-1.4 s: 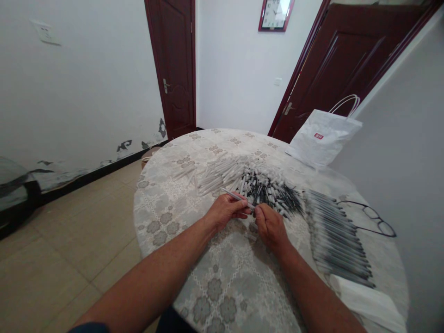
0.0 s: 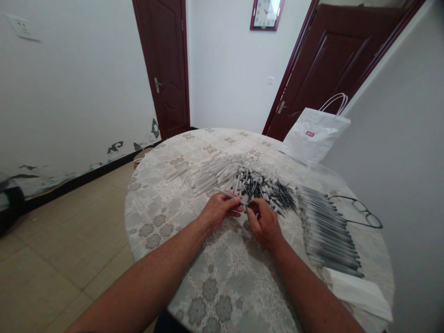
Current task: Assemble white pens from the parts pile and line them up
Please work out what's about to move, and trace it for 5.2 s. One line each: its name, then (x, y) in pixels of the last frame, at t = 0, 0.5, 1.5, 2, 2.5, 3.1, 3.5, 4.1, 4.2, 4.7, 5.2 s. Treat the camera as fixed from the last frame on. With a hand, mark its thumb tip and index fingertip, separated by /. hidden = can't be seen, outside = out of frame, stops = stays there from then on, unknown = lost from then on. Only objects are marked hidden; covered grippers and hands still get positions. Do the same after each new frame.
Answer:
white pen: (235, 199) (235, 199) (234, 200) (240, 197) (243, 198) (265, 186) (245, 192) (239, 196) (240, 195) (237, 196) (238, 198)
left hand: (242, 199)/(239, 200) (241, 199)/(239, 200) (243, 200)/(241, 202) (234, 191)/(232, 192) (238, 196)/(237, 197) (246, 221)/(248, 217) (225, 185)/(224, 183) (225, 184)/(221, 185) (226, 184)/(223, 186) stops
right hand: (250, 210)/(249, 206) (250, 210)/(249, 207) (251, 210)/(248, 213) (259, 204)/(257, 217) (258, 204)/(254, 202) (276, 197)/(275, 193) (261, 205)/(258, 201) (255, 208)/(252, 203) (254, 208)/(251, 203) (251, 208)/(248, 206) (253, 204)/(256, 210)

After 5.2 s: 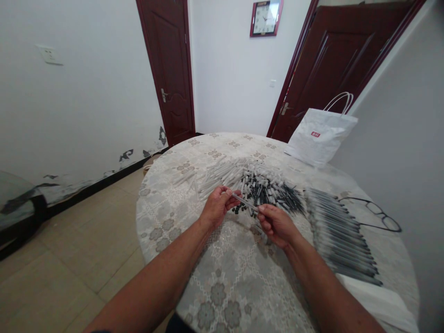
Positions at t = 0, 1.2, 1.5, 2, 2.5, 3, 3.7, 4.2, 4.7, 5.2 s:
white pen: (244, 202) (337, 214) (336, 215) hidden hidden hidden hidden hidden hidden hidden
left hand: (233, 190)/(230, 191) (251, 212)/(249, 217) (251, 212)/(249, 218) (251, 212)/(250, 218) (247, 211)/(248, 214) (244, 208)/(246, 207) (245, 204)/(244, 205) (235, 194)/(233, 192) (234, 194)/(233, 191) (235, 206)/(238, 203)
right hand: (259, 207)/(263, 214) (343, 219)/(340, 217) (338, 218)/(335, 216) (334, 213)/(329, 211) (266, 214)/(271, 212) (257, 216)/(259, 215) (255, 215)/(253, 211) (257, 221)/(255, 218) (251, 226)/(251, 227) (256, 215)/(252, 213)

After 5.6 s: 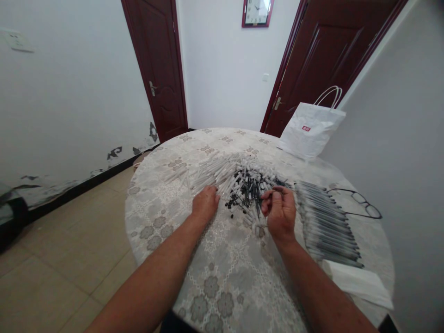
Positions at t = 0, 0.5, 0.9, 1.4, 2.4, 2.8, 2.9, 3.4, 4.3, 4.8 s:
white pen: hidden (216, 184) (220, 182) (217, 183) (219, 184) (220, 190) (220, 191) (226, 193) (222, 190) (217, 186)
black ink refill: (271, 191) (241, 207) (248, 192) (255, 195) (254, 196) (250, 199) (246, 201) (237, 202) hidden hidden
left hand: (218, 197)/(218, 192) (218, 194)/(216, 194) (215, 183)/(214, 181) (210, 177)/(207, 177) (210, 177)/(207, 177) (218, 182)/(216, 181) (223, 185)/(221, 184) (231, 192)/(233, 195) (221, 185)/(221, 188) (215, 181)/(215, 185)
right hand: (275, 194)/(273, 189) (240, 210)/(236, 209) (250, 202)/(247, 206) (257, 200)/(255, 198) (256, 201)/(255, 201) (252, 205)/(250, 204) (251, 206)/(247, 205) (242, 216)/(237, 205) (254, 201)/(252, 196) (250, 212)/(246, 212)

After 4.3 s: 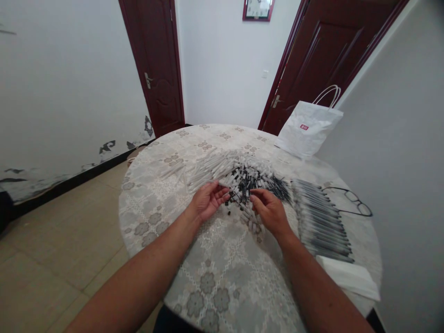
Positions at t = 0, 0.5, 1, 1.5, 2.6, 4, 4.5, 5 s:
white pen: (220, 187) (214, 183) (217, 190) (219, 191) (221, 193) (227, 190) (228, 191) (229, 193)
left hand: (219, 182)/(219, 185) (213, 178)/(212, 182) (218, 180)/(215, 184) (219, 181)/(217, 185) (222, 182)/(220, 185) (231, 191)/(228, 190) (233, 192)/(229, 192) (235, 193)/(230, 193)
right hand: (252, 198)/(249, 194) (247, 209)/(243, 209) (245, 211)/(243, 211) (246, 212)/(245, 213) (245, 204)/(243, 202) (244, 200)/(243, 198) stops

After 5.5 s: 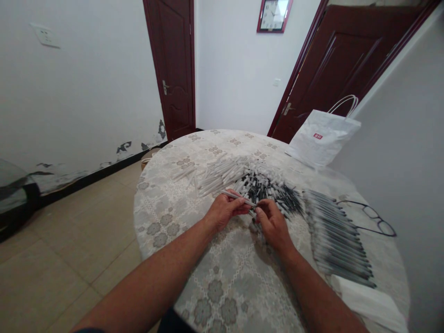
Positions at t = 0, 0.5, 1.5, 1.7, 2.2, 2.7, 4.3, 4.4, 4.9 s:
white pen: (240, 199) (240, 199) (241, 199) (241, 199) (242, 200) (245, 197) (269, 191) (266, 193) (250, 198)
right hand: (258, 208)/(257, 206) (259, 208)/(257, 207) (260, 208)/(257, 215) (259, 210)/(256, 209) (260, 209)/(256, 211) (265, 205)/(261, 216) (285, 198)/(281, 196) (283, 199)/(278, 197) (270, 204)/(266, 201)

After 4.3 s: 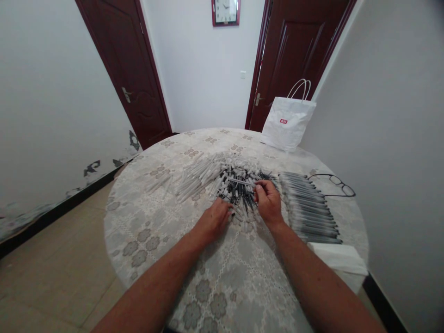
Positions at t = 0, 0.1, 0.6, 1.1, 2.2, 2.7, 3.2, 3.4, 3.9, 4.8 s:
white pen: (243, 183) (241, 185) (226, 193) (223, 193) (221, 196) (228, 201) (307, 192) (305, 193) hidden hidden
right hand: (257, 186)/(255, 185) (256, 188)/(253, 186) (245, 195)/(242, 193) (241, 198)/(238, 195) (235, 199)/(237, 203) (234, 207)/(234, 207) (310, 197)/(308, 197) (312, 198)/(310, 197) (295, 194)/(293, 193) (238, 212)/(244, 211)

